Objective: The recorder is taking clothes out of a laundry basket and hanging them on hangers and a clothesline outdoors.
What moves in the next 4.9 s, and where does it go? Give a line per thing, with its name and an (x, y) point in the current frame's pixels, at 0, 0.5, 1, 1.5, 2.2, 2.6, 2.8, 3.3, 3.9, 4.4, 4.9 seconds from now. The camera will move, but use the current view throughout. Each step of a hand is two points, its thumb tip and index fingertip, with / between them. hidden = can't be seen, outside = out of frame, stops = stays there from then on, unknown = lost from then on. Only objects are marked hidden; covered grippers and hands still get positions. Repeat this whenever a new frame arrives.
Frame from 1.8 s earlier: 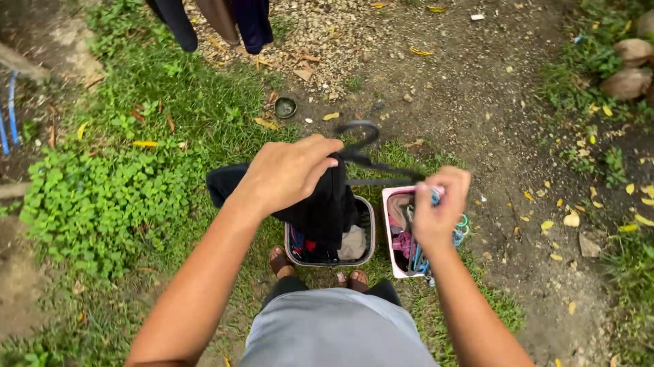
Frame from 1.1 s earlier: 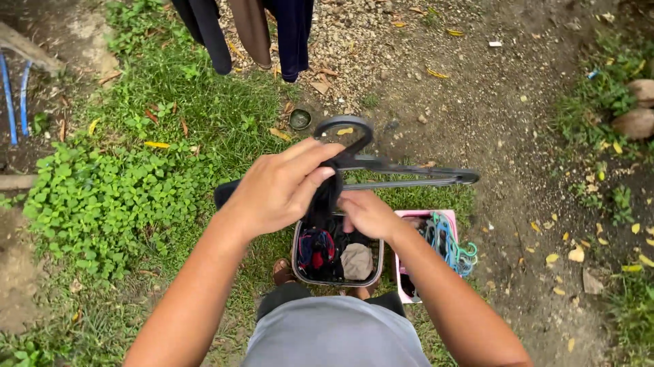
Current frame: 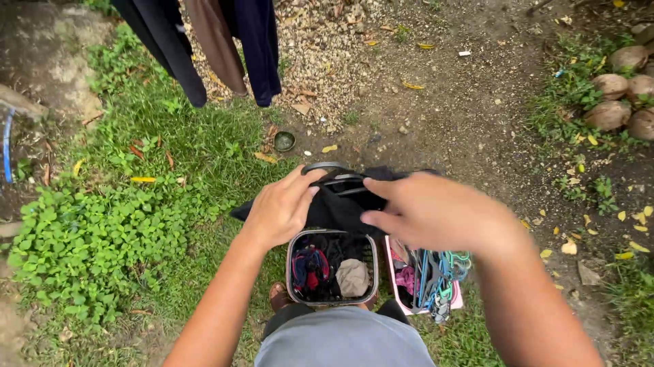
black T-shirt: (335, 207) (330, 210) (349, 211) (364, 209) (349, 217) (366, 219) (371, 216) (375, 110) outside outside outside
black plastic hanger: (339, 181) (353, 154) (374, 148) (373, 151) (363, 155) (372, 138) (379, 133) outside outside outside hidden
left hand: (313, 191)/(320, 172) (284, 174)/(292, 144) (247, 161)/(252, 142) (310, 168)/(305, 157) (297, 137)/(304, 125) (316, 161)/(318, 121) (312, 157)/(317, 115) (253, 44)/outside outside outside (273, 112)/(280, 83)
right hand: (371, 218)/(374, 197) (414, 179)/(416, 166) (451, 180)/(453, 162) (474, 196)/(472, 175) (422, 186)/(427, 167) (434, 176)/(444, 160) (436, 181)/(445, 165) outside outside outside (354, 101)/(358, 71)

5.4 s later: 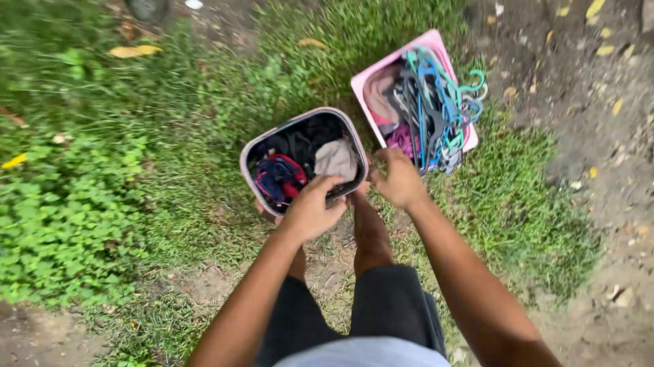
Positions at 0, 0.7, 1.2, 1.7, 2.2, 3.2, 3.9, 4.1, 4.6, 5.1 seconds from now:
small black top: (296, 145) (296, 145) (296, 145) (277, 167) (269, 167) (267, 157) (261, 159) (244, 169) (206, 215) (46, 302)
dark gray plastic hanger: (427, 120) (427, 132) (355, 158) (331, 165) (285, 136) (278, 146) stops
left hand: (344, 198)/(342, 178) (326, 202)/(320, 198) (299, 190)/(293, 179) (291, 190)/(285, 191) (284, 199)/(279, 194) (281, 174)/(277, 173) (256, 165)/(265, 167) (223, 164)/(257, 156) (224, 219)/(243, 199) (21, 278)/(41, 254)
right hand: (375, 171)/(380, 154) (427, 164)/(440, 166) (369, 177)/(380, 174) (346, 181)/(356, 187) (298, 157)/(304, 156) (282, 161)/(289, 164) (284, 172)/(284, 165) (283, 218)/(276, 216) (240, 217)/(233, 186) (122, 193)/(139, 195)

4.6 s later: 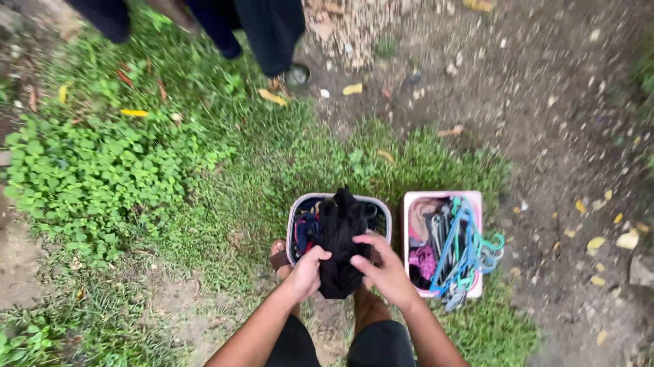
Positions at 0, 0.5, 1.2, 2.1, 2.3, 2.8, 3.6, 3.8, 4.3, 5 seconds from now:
small black top: (341, 243) (308, 232) (266, 205) (292, 202) (332, 240) (292, 235) (336, 224) (355, 220) (311, 206) (325, 181)
left hand: (328, 251)/(341, 245) (263, 219)/(271, 213) (244, 233)/(246, 129) (207, 145)/(181, 135) (278, 217)/(296, 183) (276, 220)/(305, 198) (178, 149)/(173, 119) (267, 163)/(273, 171) (304, 161)/(308, 170) (309, 221)/(286, 205)
right hand: (358, 255)/(359, 235) (374, 214)/(372, 217) (322, 241)/(323, 195) (393, 211)/(385, 188) (350, 191)/(340, 170) (337, 233)/(336, 179) (560, 256)/(492, 224) (510, 219)/(477, 183) (311, 250)/(328, 211) (335, 199)/(324, 179)

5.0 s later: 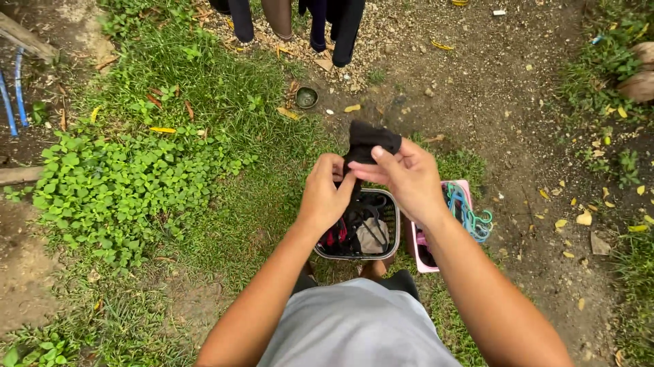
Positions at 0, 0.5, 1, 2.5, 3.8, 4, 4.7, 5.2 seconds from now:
small black top: (368, 146) (381, 172) (338, 228) (361, 185) (333, 207) (333, 204) (327, 184) (353, 221)
dark gray plastic hanger: (370, 222) (370, 222) hidden hidden (367, 229) (366, 224) (381, 205) (371, 203)
left hand: (359, 176)/(342, 169) (341, 135)/(342, 132) (404, 160)/(404, 155) (305, 169)/(300, 143) (332, 228)/(332, 215) (321, 222)/(324, 213) (316, 193)/(322, 178) (346, 201)/(344, 199)
right hand: (380, 147)/(370, 139) (428, 182)/(427, 180) (365, 195)/(364, 180) (412, 213)/(413, 178) (377, 248)/(379, 243) (390, 244)/(392, 247) (411, 221)/(417, 219) (382, 214)/(385, 214)

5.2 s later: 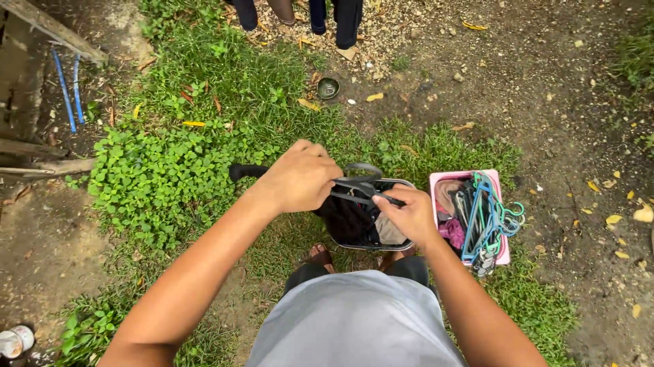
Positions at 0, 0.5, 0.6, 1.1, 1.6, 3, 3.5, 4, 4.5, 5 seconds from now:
small black top: (335, 209) (257, 191) (342, 211) (307, 218) (302, 191) (307, 148) (318, 159) (344, 166) (344, 157) (369, 195)
dark gray plastic hanger: (356, 189) (382, 171) (381, 173) (338, 178) (301, 169) (366, 124) (380, 120) (369, 116) (362, 102) (385, 101)
left hand: (327, 184)/(326, 182) (351, 180)/(341, 170) (351, 182)/(339, 170) (309, 190)/(300, 169) (255, 188)/(254, 177) (262, 147)/(255, 102) (178, 110)/(187, 94) (292, 125)/(286, 114) (279, 110)/(273, 99) (320, 103)/(324, 77)
right hand: (376, 201)/(381, 201) (361, 222)/(354, 200) (338, 215)/(335, 192) (316, 232)/(313, 221) (381, 205)/(361, 161) (415, 142)/(412, 127) (439, 144)/(439, 127) (433, 145)/(436, 127) (428, 145)/(435, 127) (457, 157)/(467, 135)

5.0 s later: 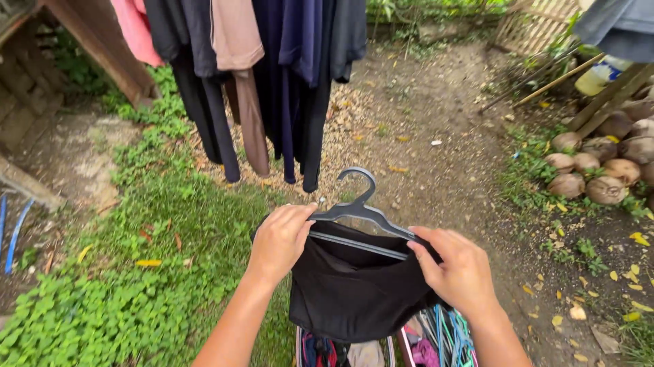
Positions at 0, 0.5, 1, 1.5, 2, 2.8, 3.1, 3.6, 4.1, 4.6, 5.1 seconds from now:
small black top: (358, 291) (395, 238) (369, 66) (349, 29) (337, 19) hidden hidden hidden hidden hidden hidden
dark gray plastic hanger: (356, 214) (400, 127) outside outside outside hidden hidden hidden hidden hidden hidden
left hand: (311, 223)/(312, 206) (332, 165)/(333, 137) (339, 31)/outside (313, 18)/outside (292, 31)/outside (436, 359)/(436, 349) outside outside outside outside outside
right hand: (413, 246)/(415, 230) (454, 170)/(461, 153) outside outside outside (460, 361)/(459, 357) outside outside outside outside outside

